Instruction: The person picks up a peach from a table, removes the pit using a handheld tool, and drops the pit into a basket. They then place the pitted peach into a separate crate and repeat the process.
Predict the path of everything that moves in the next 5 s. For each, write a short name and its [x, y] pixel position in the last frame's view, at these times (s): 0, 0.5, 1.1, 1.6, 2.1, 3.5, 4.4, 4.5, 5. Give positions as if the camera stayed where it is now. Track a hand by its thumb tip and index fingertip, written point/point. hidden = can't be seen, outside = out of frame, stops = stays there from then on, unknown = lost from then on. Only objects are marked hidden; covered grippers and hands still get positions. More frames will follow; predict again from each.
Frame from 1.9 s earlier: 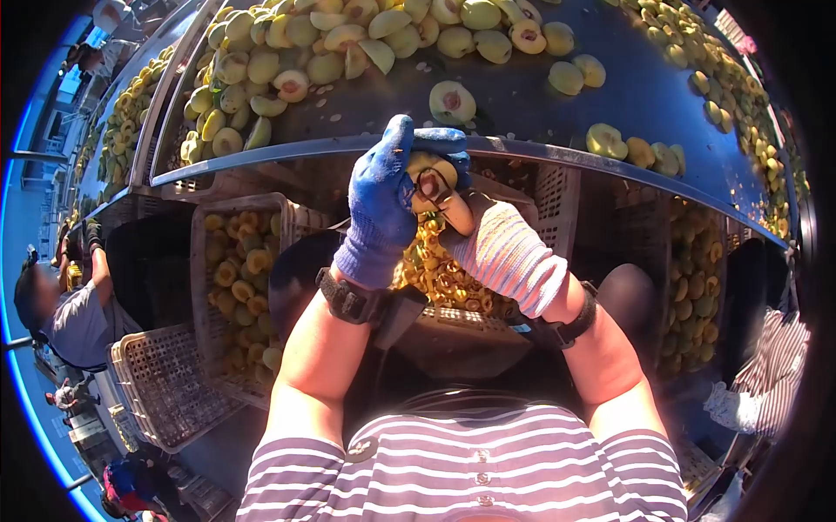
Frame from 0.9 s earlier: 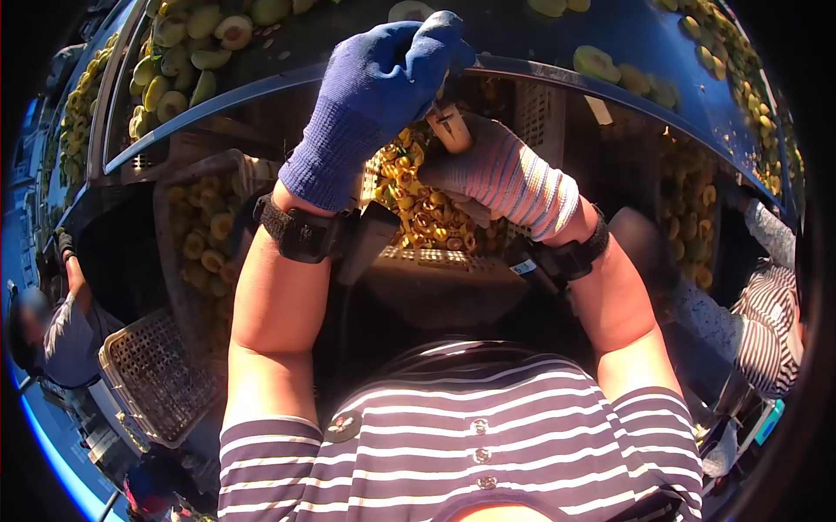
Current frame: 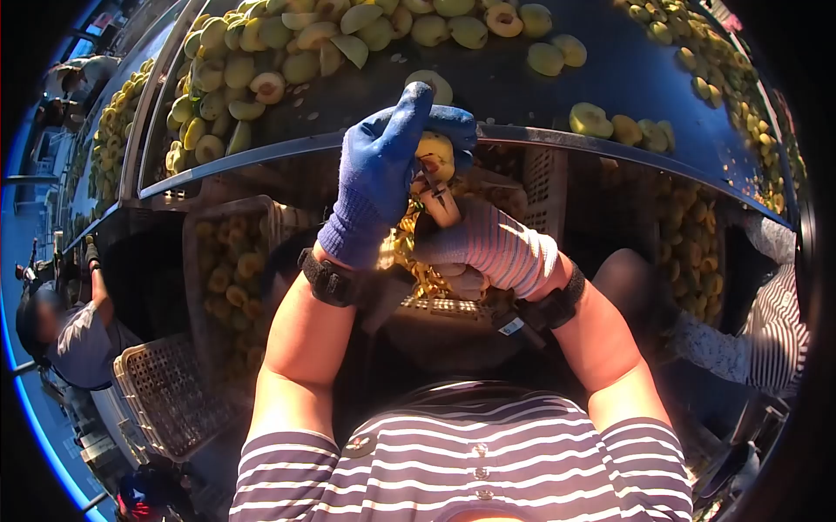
wooden-handled pitting tool: [438, 202] [423, 232] [486, 260] [512, 175] [513, 139] [444, 191] [432, 206] [429, 207] [423, 211]
yellow-green peach half: [434, 159] [431, 194] [230, 245] hidden hidden hidden hidden hidden hidden
yellow-green peach half: [430, 89] [430, 89] [430, 89] [436, 83] [461, 170] [406, 170] [409, 184] stops
left hand: [420, 88]/[461, 119] [411, 119]/[462, 160] [193, 209]/[224, 183] [448, 80]/[435, 57] [460, 216]/[446, 120] [417, 170]/[417, 128] [412, 168]/[424, 154] [413, 176]/[420, 153] [402, 161]/[414, 162]
right hand: [420, 258]/[435, 249] [421, 288]/[435, 279] [484, 303]/[491, 281] [486, 213]/[494, 197] [489, 156]/[468, 160] [440, 220]/[451, 187] [429, 228]/[445, 215] [424, 228]/[438, 216] [420, 236]/[424, 225]

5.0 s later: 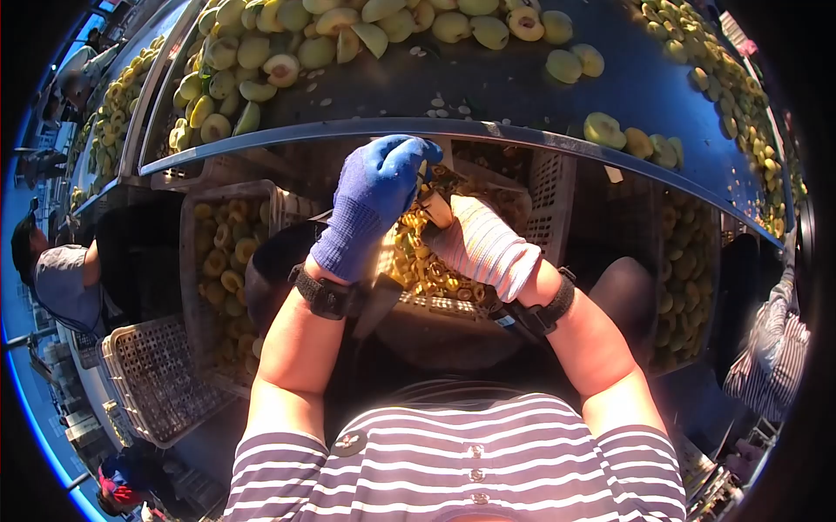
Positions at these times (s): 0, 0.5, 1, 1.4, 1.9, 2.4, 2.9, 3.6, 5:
wooden-handled pitting tool: [434, 206] [434, 205] [435, 203] [436, 211] [432, 232] [456, 262] [431, 235] [499, 148] [429, 194]
yellow-green peach half: [425, 172] [429, 167] [422, 167] [424, 168] [439, 196] [239, 249] hidden hidden hidden
yellow-green peach half: [247, 119] [247, 119] [247, 119] [247, 119] [247, 119] [247, 119] [306, 132] [444, 177] [411, 167]
left hand: [420, 153]/[431, 155] [412, 127]/[444, 136] [388, 118]/[441, 123] [398, 111]/[444, 125] [408, 122]/[477, 167] [223, 181]/[276, 161] [258, 119]/[241, 119] [448, 178]/[463, 112] [396, 147]/[403, 120]
right hand: [429, 231]/[433, 221] [410, 245]/[425, 256] [412, 252]/[432, 255] [421, 260]/[453, 261] [426, 283]/[433, 282] [459, 299]/[469, 276] [424, 267]/[430, 241] [456, 185]/[459, 160] [410, 210]/[407, 195]

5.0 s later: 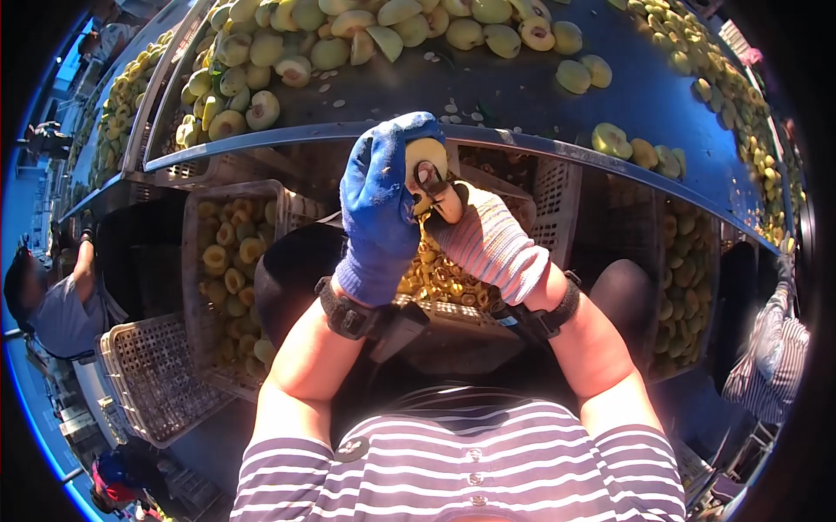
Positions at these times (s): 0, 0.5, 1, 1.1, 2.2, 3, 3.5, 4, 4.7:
wooden-handled pitting tool: [444, 198] [445, 202] [456, 199] [457, 199] [449, 205] [450, 234] [485, 240] [460, 227] [478, 176]
yellow-green peach half: [426, 171] [423, 175] [429, 178] [429, 178] [442, 170] [432, 171] [427, 171] [218, 243] hidden
yellow-green peach half: [263, 110] [263, 110] [263, 110] [263, 110] [263, 110] [263, 110] [263, 110] [263, 110] [291, 67]
left hand: [419, 151]/[427, 124] [432, 169]/[430, 128] [442, 169]/[452, 130] [442, 169]/[452, 130] [435, 160]/[448, 128] [489, 173]/[484, 166] [390, 115]/[452, 125] [199, 235]/[199, 210] [314, 94]/[297, 75]
right hand: [425, 214]/[422, 198] [415, 231]/[416, 220] [459, 211]/[459, 196] [461, 212]/[457, 195] [427, 237]/[430, 207] [431, 276]/[457, 280] [478, 295]/[486, 291] [448, 282]/[464, 274] [443, 212]/[453, 201]

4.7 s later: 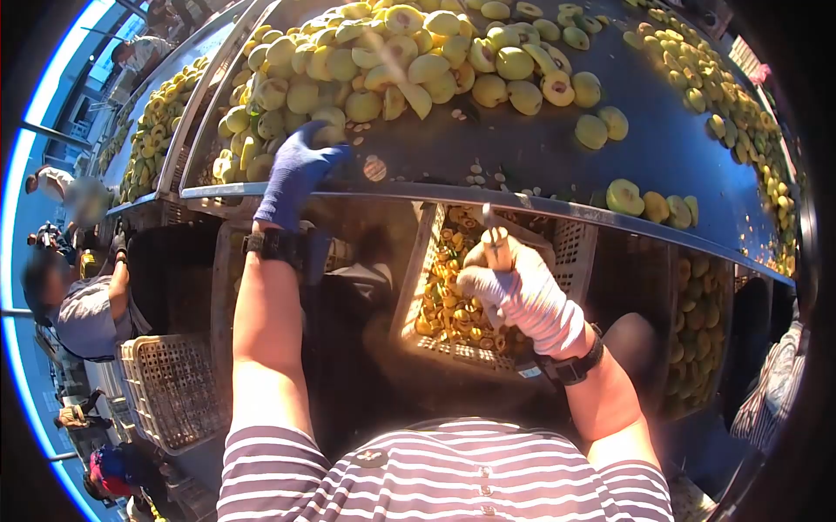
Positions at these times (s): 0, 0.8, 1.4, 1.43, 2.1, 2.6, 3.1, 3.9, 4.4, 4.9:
wooden-handled pitting tool: [495, 245] [566, 224] [477, 264] [476, 264] [460, 271] [463, 280] [463, 291] [503, 310] [446, 291] [463, 258]
yellow-green peach half: [328, 124] [523, 238] [448, 244] [447, 245] [442, 248] [451, 247] [471, 259] [433, 263] hidden hidden
yellow-green peach half: [261, 167] [261, 167] [261, 167] [261, 167] [261, 167] [261, 167] [261, 167] [261, 167] [261, 167] [291, 153]
left hand: [350, 152]/[333, 129] [504, 249]/[508, 227] [467, 238]/[457, 204] [464, 235]/[457, 205] [430, 217]/[442, 210] [427, 194]/[466, 205] [479, 207]/[495, 235] [391, 217]/[443, 213] [242, 178]/[226, 170] [295, 146]/[296, 138]
right hand: [462, 278]/[472, 266] [524, 249]/[515, 230] [453, 292]/[463, 269] [453, 291]/[463, 268] [438, 304]/[433, 278] [446, 314]/[472, 334] [440, 325]/[456, 332] [491, 351]/[509, 352] [431, 332]/[437, 317] [434, 293]/[443, 279]

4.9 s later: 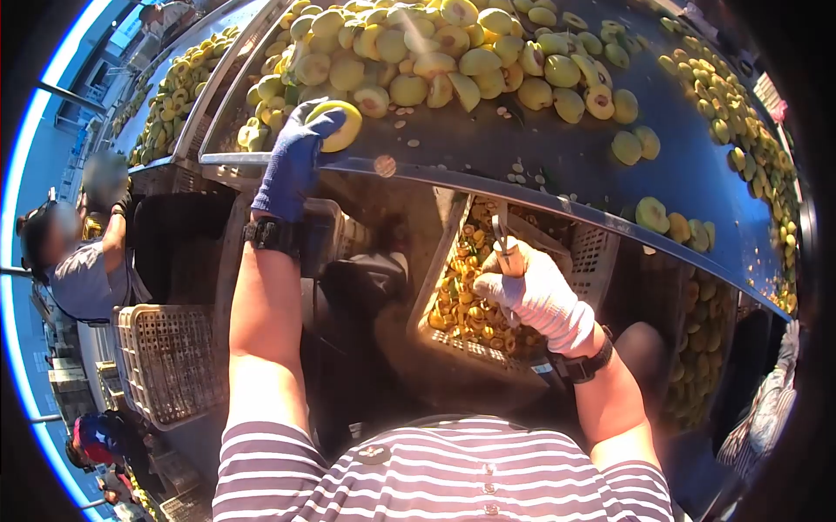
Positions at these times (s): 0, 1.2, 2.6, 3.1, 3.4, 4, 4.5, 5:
wooden-handled pitting tool: [508, 253] [505, 264] [505, 258] [501, 270] [496, 261] [502, 272] [501, 294] [537, 313]
yellow-green peach half: [336, 125] [498, 252] [506, 237] [500, 247] [506, 240] [503, 236] [519, 264] [494, 258]
left hand: [342, 118]/[340, 111] [480, 210]/[516, 221] [483, 209]/[509, 188] [482, 200]/[517, 213] [490, 197]/[522, 210] [490, 188]/[520, 205] [532, 231]/[539, 247] [468, 192]/[521, 212]
right hand: [477, 285]/[485, 272] [509, 283]/[488, 250] [474, 279]/[474, 251] [481, 292]/[473, 252] [484, 273]/[478, 242] [477, 309]/[469, 294] [478, 329]/[481, 329] [524, 352]/[539, 351]

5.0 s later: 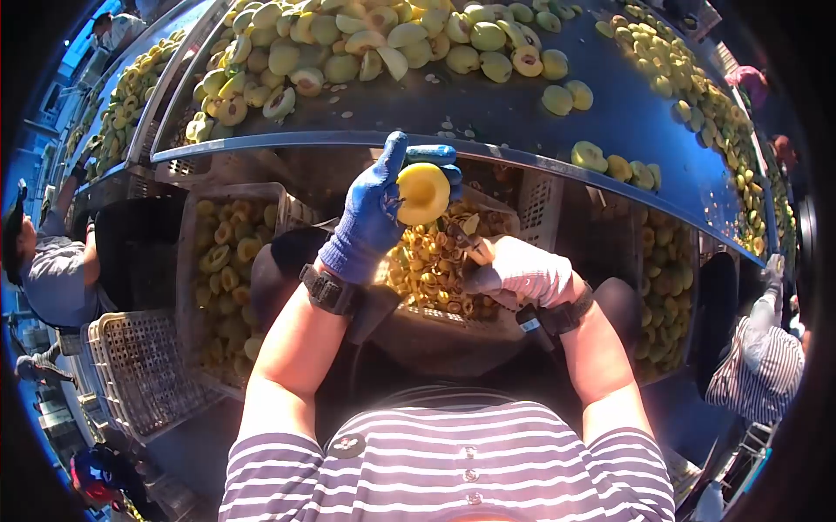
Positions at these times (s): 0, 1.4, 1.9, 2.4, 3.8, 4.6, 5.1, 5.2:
wooden-handled pitting tool: [477, 249] [506, 168] [515, 163] [470, 199] [451, 211] [446, 223] stops
yellow-green peach half: [278, 103] [443, 172] [469, 164] [433, 172] [437, 180] [444, 190] stops
left hand: [390, 136]/[444, 152] [453, 188]/[462, 122] [463, 133]/[479, 123] [446, 175]/[440, 127] [438, 154]/[456, 153] [446, 147]/[466, 154] [441, 141]/[460, 155] [438, 142]/[460, 158]
right hand: [469, 289]/[485, 288] [463, 186]/[465, 188] [473, 171]/[475, 170] [448, 226]/[458, 204] [429, 244]/[439, 252] [420, 248]/[430, 251] [419, 258]/[447, 267] [420, 263]/[444, 270]

